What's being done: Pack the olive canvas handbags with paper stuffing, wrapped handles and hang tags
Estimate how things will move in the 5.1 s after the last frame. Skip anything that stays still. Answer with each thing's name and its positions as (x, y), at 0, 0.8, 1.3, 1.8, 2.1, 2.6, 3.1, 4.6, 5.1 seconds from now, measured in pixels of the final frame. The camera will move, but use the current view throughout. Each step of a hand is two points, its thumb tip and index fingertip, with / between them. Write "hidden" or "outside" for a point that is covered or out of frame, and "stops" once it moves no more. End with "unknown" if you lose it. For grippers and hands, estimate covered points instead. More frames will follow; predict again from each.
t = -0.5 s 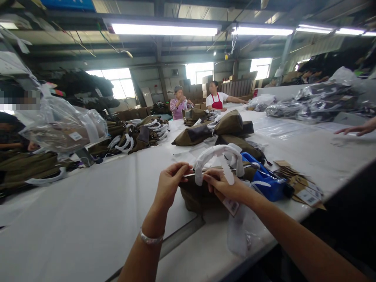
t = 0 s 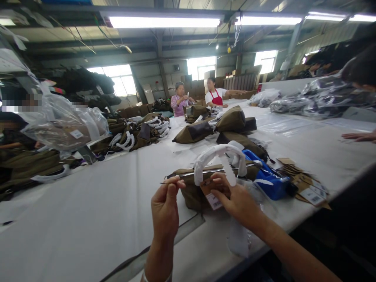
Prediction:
brown hang tag with barcode: (212, 197) (213, 194) (214, 193) (212, 194) (212, 194) (211, 193) (211, 194) hidden (208, 184)
left hand: (174, 184)/(178, 179) (198, 184)/(203, 178) (202, 183)/(206, 179) (204, 186)/(207, 186) (203, 187)/(206, 188) (204, 186)/(207, 188) (202, 186)/(205, 187) (203, 186)/(205, 188) (199, 186)/(201, 188)
right hand: (214, 191)/(209, 179) (205, 180)/(202, 178) (209, 177)/(209, 178) (208, 181)/(208, 178) (205, 183)/(207, 181) (203, 185)/(206, 185) (206, 185)/(204, 184) (207, 182)/(205, 184) (211, 179)/(209, 180)

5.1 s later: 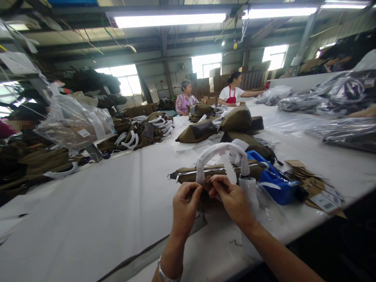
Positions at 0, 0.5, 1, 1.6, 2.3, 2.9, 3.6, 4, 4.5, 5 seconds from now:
olive canvas handbag with wrapped handles: (219, 179) (219, 179) (219, 179) (219, 179) (219, 179) (219, 179) (219, 179) (216, 185) (224, 225) (223, 220)
brown hang tag with barcode: (209, 186) (211, 193) (208, 193) (208, 193) (208, 192) (208, 191) (216, 199) stops
left hand: (200, 188)/(202, 190) (205, 189)/(208, 191) (204, 189)/(208, 193) (203, 188)/(205, 190) (202, 186)/(204, 191) (203, 187)/(206, 192) (177, 193)/(179, 187) (192, 185)/(186, 177) (184, 208)/(184, 209) (227, 218)/(228, 199)
right hand: (213, 182)/(211, 182) (210, 185)/(208, 186) (209, 187)/(208, 190) (208, 187)/(206, 187) (207, 187)/(204, 187) (209, 185)/(207, 188) (260, 197)/(258, 189) (251, 187)/(247, 177) (252, 191)/(245, 176) (236, 217)/(229, 190)

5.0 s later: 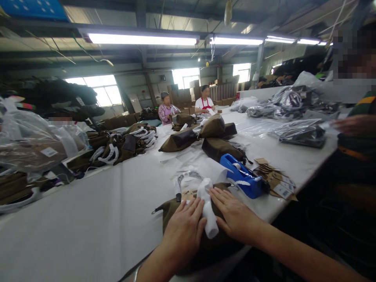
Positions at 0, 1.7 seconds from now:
olive canvas handbag with wrapped handles: (203, 223) (242, 136)
left hand: (205, 220)/(206, 202) (243, 170)/(246, 160)
right hand: (214, 218)/(208, 194) (245, 143)/(246, 142)

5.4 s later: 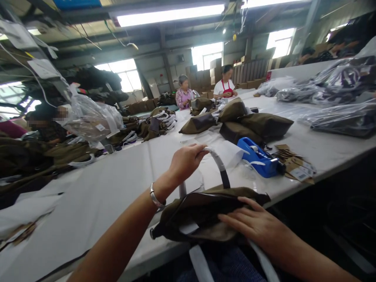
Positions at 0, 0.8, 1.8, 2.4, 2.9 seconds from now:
olive canvas handbag with wrapped handles: (206, 215) (210, 196) (202, 195) (213, 195) (215, 188)
right hand: (240, 229)/(226, 221) (229, 213)/(225, 210) (226, 199)/(221, 199) (232, 175)/(220, 172) (218, 171)/(218, 174)

